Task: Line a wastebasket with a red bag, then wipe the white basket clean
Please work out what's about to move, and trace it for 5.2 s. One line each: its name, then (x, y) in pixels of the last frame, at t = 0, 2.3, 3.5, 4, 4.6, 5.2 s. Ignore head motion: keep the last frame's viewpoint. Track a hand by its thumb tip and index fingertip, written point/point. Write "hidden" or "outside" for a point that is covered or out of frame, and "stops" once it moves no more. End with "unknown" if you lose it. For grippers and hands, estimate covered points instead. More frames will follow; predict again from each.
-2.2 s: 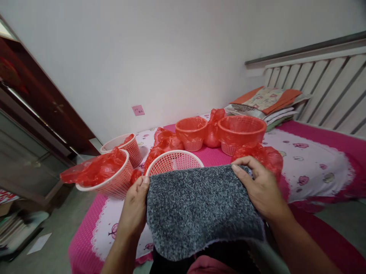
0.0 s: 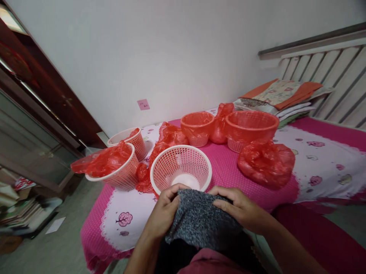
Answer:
gray speckled cloth: (201, 221) (250, 177) (202, 160) (193, 158) (215, 169) (216, 166)
empty white perforated basket: (181, 172) (185, 183) (206, 205) (202, 200) (198, 197) (196, 192)
left hand: (193, 196)/(197, 197) (160, 169)/(162, 166) (177, 183)/(180, 171) (173, 176)/(176, 167) (170, 173)/(172, 166) (165, 178)/(165, 171)
right hand: (211, 201)/(206, 205) (250, 175)/(251, 172) (178, 168)/(177, 169) (193, 161)/(191, 158) (212, 171)/(213, 156) (213, 164)/(210, 159)

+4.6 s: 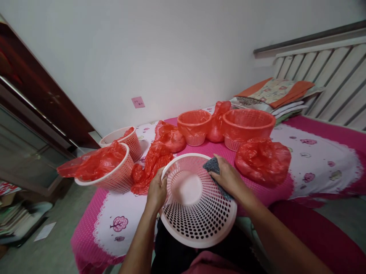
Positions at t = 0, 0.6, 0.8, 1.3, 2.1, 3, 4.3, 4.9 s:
gray speckled cloth: (214, 169) (215, 166) (200, 151) (191, 155) (204, 149) (214, 161) (194, 148) (206, 154)
empty white perforated basket: (197, 200) (194, 194) (195, 185) (194, 186) (195, 184) (194, 179) stops
left hand: (167, 175)/(169, 168) (162, 180)/(162, 173) (165, 180)/(164, 173) (177, 161)/(183, 155) (174, 162)/(182, 158) (175, 156)/(178, 157) (178, 154)/(181, 153) (181, 153)/(182, 153)
right hand: (211, 171)/(211, 156) (212, 164)/(208, 160) (201, 154)/(197, 151) (190, 158)/(186, 151) (181, 154)/(181, 151) (207, 157)/(210, 155) (193, 151)/(192, 150) (206, 159)/(207, 151)

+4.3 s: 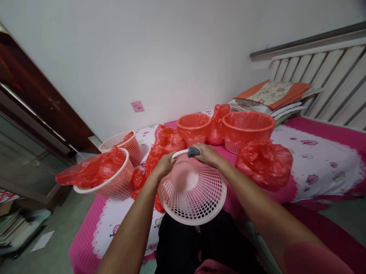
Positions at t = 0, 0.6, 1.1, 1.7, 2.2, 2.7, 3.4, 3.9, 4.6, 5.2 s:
gray speckled cloth: (194, 152) (207, 158) (219, 172) (247, 156) (218, 172) (212, 194) (226, 200) (208, 181) (206, 176) (183, 167)
empty white perforated basket: (192, 187) (193, 185) (192, 183) (197, 182) (195, 180) (197, 179) (197, 181) stops
left hand: (179, 158)/(181, 157) (182, 157)/(183, 157) (182, 156)/(182, 156) (186, 150)/(186, 155) stops
right hand: (193, 156)/(193, 155) (207, 163)/(208, 154) (216, 178)/(219, 173) (241, 161)/(242, 157) (222, 186)/(216, 180) (222, 183)/(215, 182) (228, 190)/(227, 184) (213, 179)/(211, 173) (208, 167)/(209, 168) (175, 168)/(178, 164)

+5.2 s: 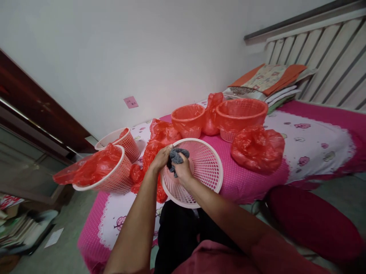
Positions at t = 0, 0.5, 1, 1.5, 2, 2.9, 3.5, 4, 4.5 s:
gray speckled cloth: (177, 158) (171, 178) (198, 189) (190, 163) (184, 190) (201, 187) (196, 178) (191, 170) (173, 185)
empty white perforated basket: (193, 173) (192, 172) (192, 172) (192, 175) (193, 170) (197, 166) (193, 174) (191, 180) (193, 179)
left hand: (174, 143)/(176, 152) (174, 143)/(179, 147) (175, 145)/(180, 148) (177, 146)/(181, 150) (178, 144)/(182, 147) (172, 163)/(168, 152) (167, 176)/(167, 163) (165, 180)/(163, 166) (168, 177)/(166, 168)
right hand: (170, 160)/(172, 156) (169, 189)/(170, 187) (203, 193)/(203, 200) (198, 161)/(194, 160) (189, 204)/(174, 194) (198, 201)/(193, 196) unknown

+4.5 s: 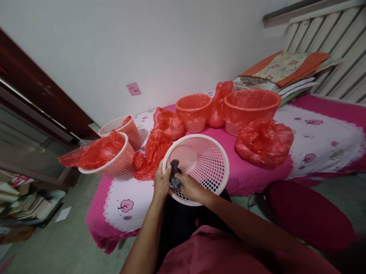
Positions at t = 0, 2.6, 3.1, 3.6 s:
gray speckled cloth: (175, 174) hidden (212, 167) hidden
left hand: (170, 165)/(169, 156) (175, 172)/(177, 158) (174, 170)/(175, 156) (173, 169)/(174, 156)

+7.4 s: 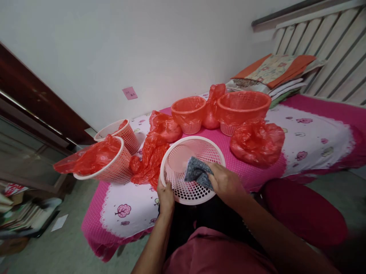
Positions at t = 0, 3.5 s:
gray speckled cloth: (198, 172) (186, 199)
left hand: (170, 180)/(164, 168) (171, 184)/(166, 176)
right hand: (211, 173)/(201, 163) (175, 190)/(177, 192)

